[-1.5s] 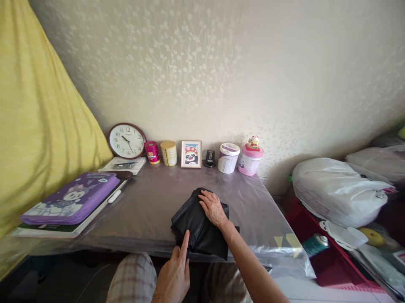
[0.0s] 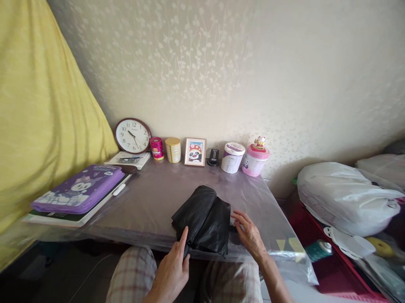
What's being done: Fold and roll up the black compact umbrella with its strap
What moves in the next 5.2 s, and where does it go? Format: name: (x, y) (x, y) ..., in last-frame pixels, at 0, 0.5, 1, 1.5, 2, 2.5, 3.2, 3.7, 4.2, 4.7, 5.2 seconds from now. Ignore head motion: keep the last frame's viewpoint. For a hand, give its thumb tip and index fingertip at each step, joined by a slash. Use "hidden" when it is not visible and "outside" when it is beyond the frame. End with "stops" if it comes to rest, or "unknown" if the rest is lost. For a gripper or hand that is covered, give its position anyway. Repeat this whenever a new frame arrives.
right hand: (237, 222)/(230, 216) (231, 224)/(223, 215) (221, 210)/(215, 207) (201, 197)/(196, 195) (188, 201)/(185, 201) (187, 203)/(183, 202) (207, 191)/(205, 186) (184, 208)/(182, 209) (192, 203)/(189, 203) (232, 208)/(229, 207) (220, 213)/(214, 208)

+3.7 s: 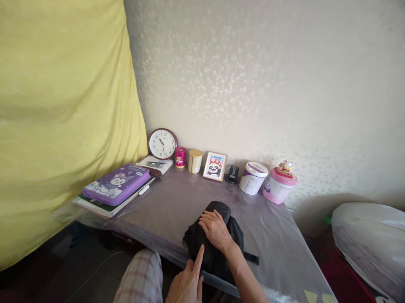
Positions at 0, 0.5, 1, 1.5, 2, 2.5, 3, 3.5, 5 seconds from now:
left hand: (197, 277)/(202, 247) (197, 277)/(201, 247) (197, 275)/(200, 245) (195, 272)/(198, 244) (192, 268)/(194, 242) (192, 270)/(195, 244) (193, 269)/(196, 244) (195, 271)/(196, 243) (193, 274)/(197, 244)
right hand: (200, 223)/(198, 223) (209, 220)/(206, 218) (250, 235)/(246, 233) (236, 237)/(230, 230) (232, 234)/(228, 226) (243, 243)/(241, 238) (236, 237)/(237, 234) (230, 220)/(232, 214) (213, 229)/(208, 224)

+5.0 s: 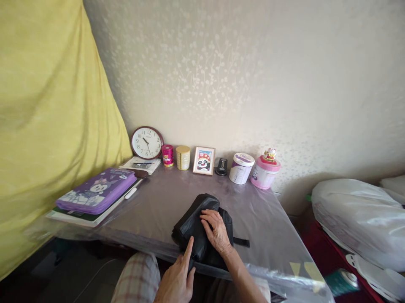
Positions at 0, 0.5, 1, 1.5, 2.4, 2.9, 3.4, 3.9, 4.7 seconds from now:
left hand: (188, 267)/(190, 239) (189, 267)/(190, 238) (189, 266)/(189, 238) (188, 265)/(188, 238) (189, 267)/(190, 238) (188, 267)/(190, 238) (189, 267)/(189, 239) (188, 267)/(189, 238) (191, 259)/(183, 236)
right hand: (205, 221)/(200, 218) (198, 220)/(193, 218) (234, 215)/(231, 211) (233, 221)/(233, 216) (219, 266)/(218, 268) (231, 230)/(226, 225) (234, 226)/(235, 222) (229, 218)/(229, 225) (228, 225)/(231, 220)

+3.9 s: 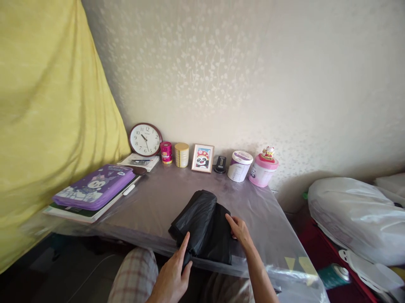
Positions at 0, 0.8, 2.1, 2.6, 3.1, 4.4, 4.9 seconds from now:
black compact umbrella: (201, 226) (199, 226) (195, 226) (194, 224) (194, 223) (224, 225) (211, 223)
left hand: (186, 261)/(187, 233) (189, 253)/(182, 232) (184, 258)/(180, 232) (187, 259)/(187, 229) (184, 254)/(184, 227) (197, 264)/(188, 223) (190, 246)/(180, 223)
right hand: (227, 214)/(226, 221) (226, 221)/(229, 216) (190, 202)/(201, 193) (187, 203)/(200, 193) (190, 214)/(187, 212) unknown

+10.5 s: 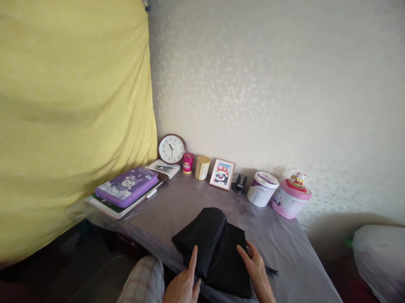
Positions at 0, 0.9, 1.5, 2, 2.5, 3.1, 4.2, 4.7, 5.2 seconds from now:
black compact umbrella: (212, 248) (207, 247) (206, 246) (206, 246) (206, 245) (206, 246) (207, 246) (206, 246) (204, 245)
right hand: (239, 244)/(242, 239) (215, 216)/(219, 209) (205, 219)/(213, 210) (205, 218)/(212, 211) (205, 237)/(201, 231) (214, 224)/(210, 219) (238, 246)/(237, 243) (231, 238)/(229, 232) (206, 223)/(211, 213)

